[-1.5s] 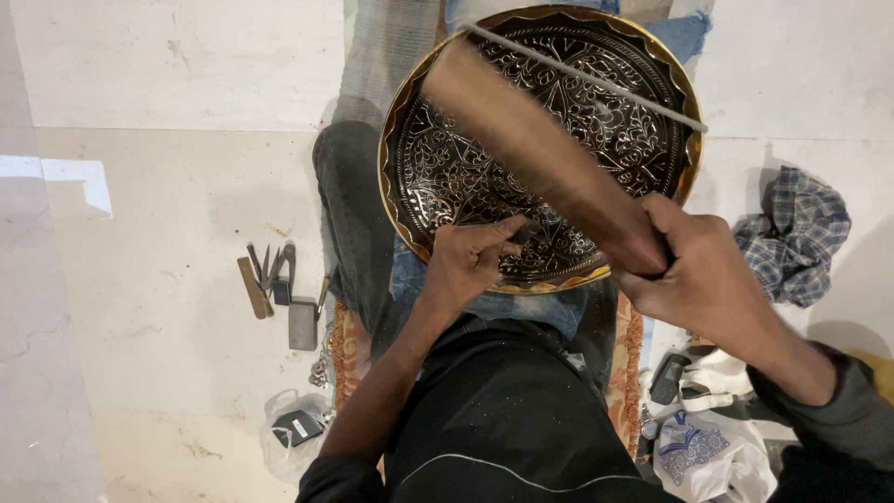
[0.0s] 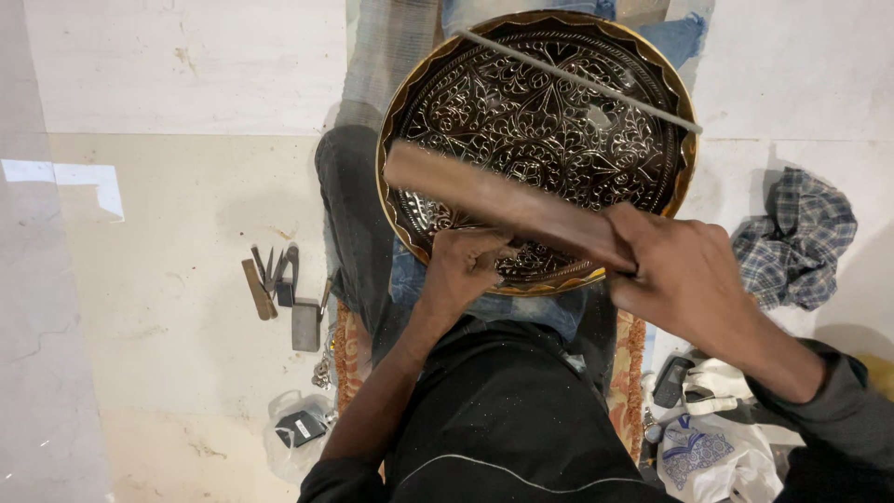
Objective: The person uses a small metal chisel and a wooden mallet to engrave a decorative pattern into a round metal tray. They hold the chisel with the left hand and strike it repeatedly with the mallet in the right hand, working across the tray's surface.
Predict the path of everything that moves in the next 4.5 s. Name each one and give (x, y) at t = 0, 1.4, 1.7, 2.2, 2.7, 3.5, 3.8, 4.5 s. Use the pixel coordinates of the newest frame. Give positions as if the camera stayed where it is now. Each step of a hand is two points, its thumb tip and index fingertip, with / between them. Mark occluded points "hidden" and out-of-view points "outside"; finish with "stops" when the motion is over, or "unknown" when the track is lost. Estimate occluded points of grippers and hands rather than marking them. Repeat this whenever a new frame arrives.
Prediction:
wooden mallet: (510, 205) (514, 189) (515, 181) (510, 213) (536, 152) (613, 220) (571, 212) (522, 220)
round engraved metal tray: (536, 152) (536, 152) (536, 152) (536, 152) (536, 152) (521, 154) (514, 160) (503, 157)
left hand: (494, 265)/(518, 231) (485, 255)/(503, 247) (482, 265)/(507, 228) (490, 256)/(513, 230) (476, 258)/(499, 230) (504, 251)/(529, 219) (504, 250)/(522, 225) (486, 245)/(503, 239)
right hand: (617, 278)/(616, 232) (610, 275)/(619, 241) (614, 272)/(633, 243) (619, 278)/(623, 243) (609, 276)/(624, 245) (582, 308)/(606, 298) (569, 299)/(590, 281) (621, 297)/(622, 264)

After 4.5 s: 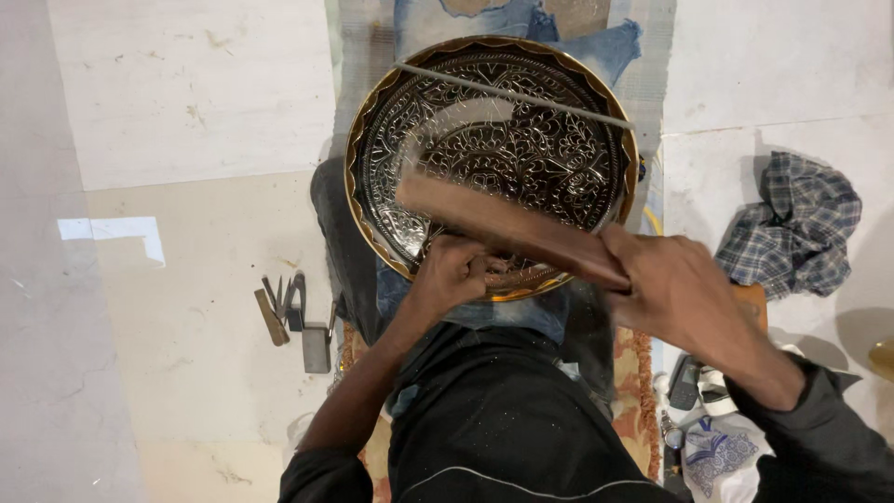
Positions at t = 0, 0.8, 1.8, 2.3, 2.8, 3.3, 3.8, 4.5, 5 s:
wooden mallet: (513, 229) (517, 220) (529, 205) (523, 217) (525, 225) (528, 227) (523, 235) (584, 190) (574, 193)
left hand: (483, 257)/(499, 249) (477, 278)/(504, 244) (477, 272)/(501, 253) (477, 275)/(506, 245) (478, 276)/(507, 246) (482, 278)/(512, 247) (490, 274)/(514, 249) (492, 274)/(515, 240) (474, 269)/(507, 242)
right hand: (617, 297)/(615, 264) (613, 302)/(611, 261) (611, 299)/(613, 273) (604, 304)/(609, 266) (605, 311)/(606, 269) (609, 317)/(612, 271) (601, 320)/(608, 281) (608, 300)/(619, 277) (603, 296)/(619, 273)

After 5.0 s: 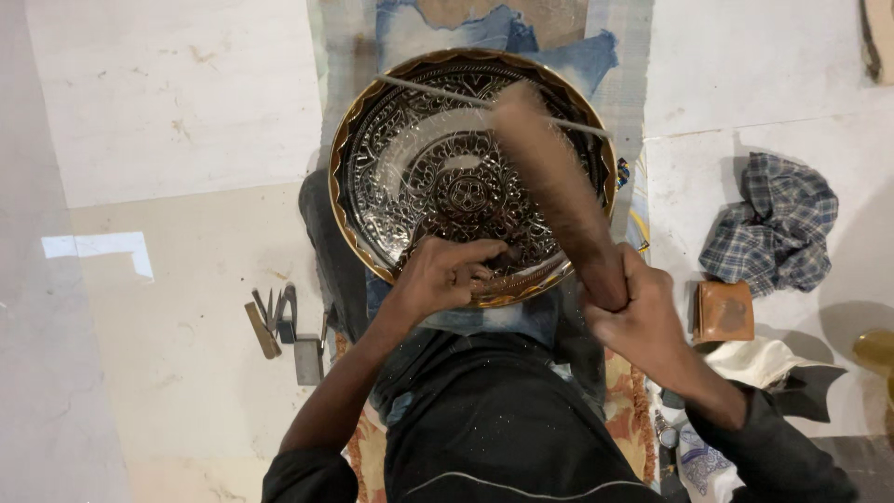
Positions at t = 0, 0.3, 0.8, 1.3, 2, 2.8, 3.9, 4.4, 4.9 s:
wooden mallet: (562, 196) (574, 190) (534, 226) (564, 241) (565, 237) (577, 245) (542, 227) (564, 191) (570, 176)
small metal chisel: (506, 256) (508, 254) (481, 244) (502, 251) (504, 256) (502, 255) hidden (503, 251) (503, 251)
left hand: (465, 274)/(497, 246) (472, 277)/(502, 243) (474, 253)/(489, 227) (473, 262)/(504, 234) (473, 271)/(502, 243) (477, 274)/(500, 248) (476, 283)/(493, 250) (468, 273)/(495, 243) (474, 278)/(498, 243)
right hand: (593, 297)/(608, 274) (595, 288)/(618, 276) (582, 318)/(591, 289) (551, 329)/(578, 323) (635, 315)/(635, 284) (650, 315)/(661, 288) (620, 290)/(622, 258) (604, 284)/(617, 261) (598, 280)/(604, 258)

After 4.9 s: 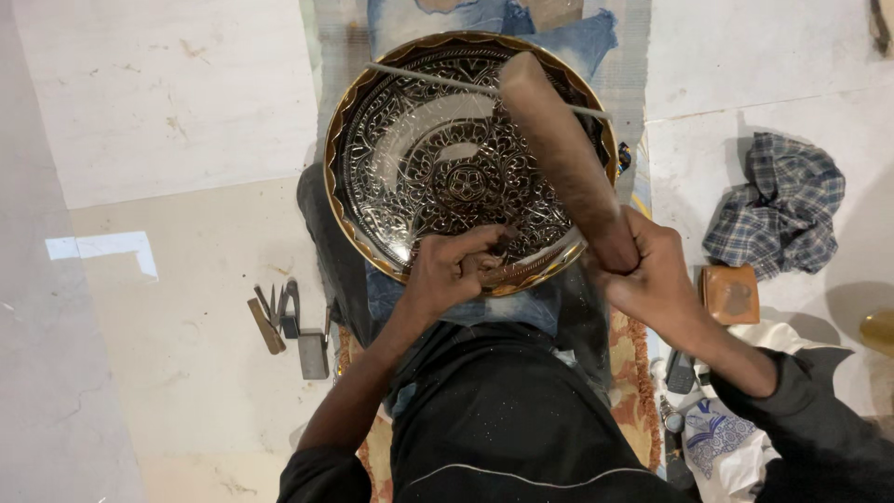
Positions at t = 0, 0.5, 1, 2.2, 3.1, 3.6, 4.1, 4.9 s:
wooden mallet: (570, 163) (566, 161) (599, 154) (522, 223) (533, 216) (577, 184) (540, 218) (531, 230)
left hand: (476, 269)/(499, 234) (471, 254)/(497, 231) (472, 253)/(500, 232) (481, 266)/(494, 241) (472, 274)/(492, 244) (471, 273)/(499, 235) (471, 277)/(499, 241) (468, 274)/(490, 255)
right hand: (601, 268)/(606, 246) (600, 270)/(613, 249) (600, 257)/(607, 239) (605, 290)/(611, 252) (606, 291)/(612, 254) (616, 278)/(625, 259) (606, 287)/(607, 258) (606, 306)/(613, 271)

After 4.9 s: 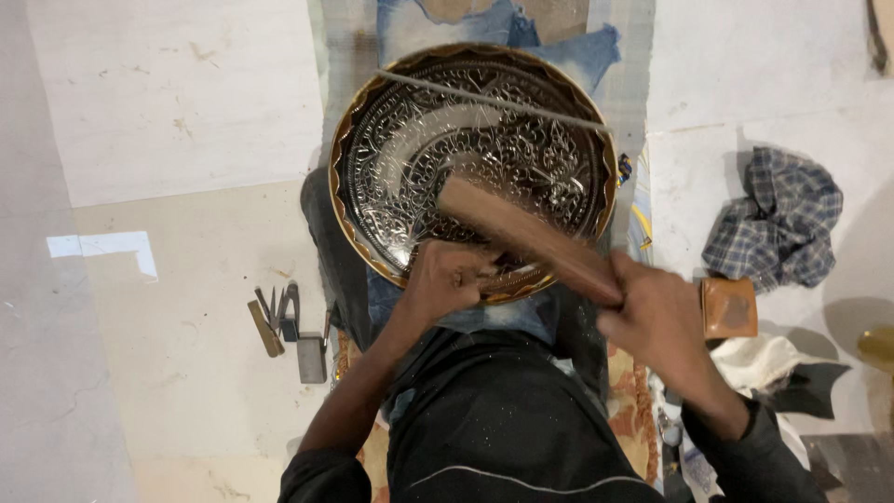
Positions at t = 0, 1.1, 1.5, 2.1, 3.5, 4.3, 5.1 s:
wooden mallet: (531, 239) (579, 259) (600, 257) (658, 255) (649, 264) (599, 263) (654, 219)
small metal chisel: hidden (508, 249) (508, 248) (507, 250) (512, 255) (488, 237) (502, 248)
left hand: (468, 281)/(489, 263) (483, 267)/(507, 234) (480, 260)/(509, 235) (479, 274)/(504, 237) (480, 267)/(506, 252) (482, 258)/(501, 233) (468, 278)/(499, 236)
right hand: (605, 315)/(612, 281) (590, 321)/(595, 293) (621, 324)/(629, 307) (633, 299)/(646, 292) (629, 296)/(640, 295) (582, 311)/(602, 305) (621, 274)/(650, 287)

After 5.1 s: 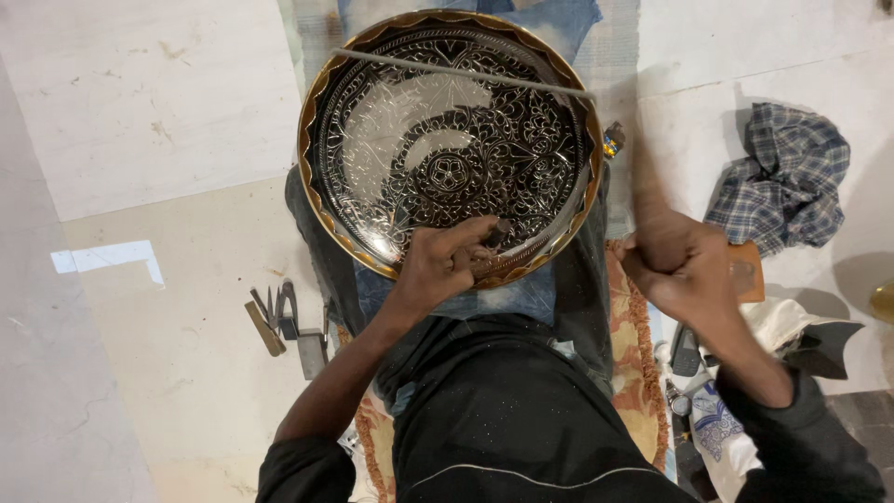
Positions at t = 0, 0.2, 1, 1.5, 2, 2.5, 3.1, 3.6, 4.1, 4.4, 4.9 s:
wooden mallet: (651, 189) (613, 194) (637, 191) (598, 207) (575, 230) (672, 197) (592, 219) (549, 215) (519, 212) (513, 218) (520, 215)
right hand: (619, 247)/(650, 259) (628, 266)/(630, 252) (633, 260)/(644, 257) (640, 269)/(640, 243) (650, 281)/(656, 252) (631, 248)/(667, 257) (579, 291)/(594, 272) (607, 279)/(607, 242) (607, 273)/(611, 233) (606, 275)/(606, 236) (587, 283)/(589, 250)

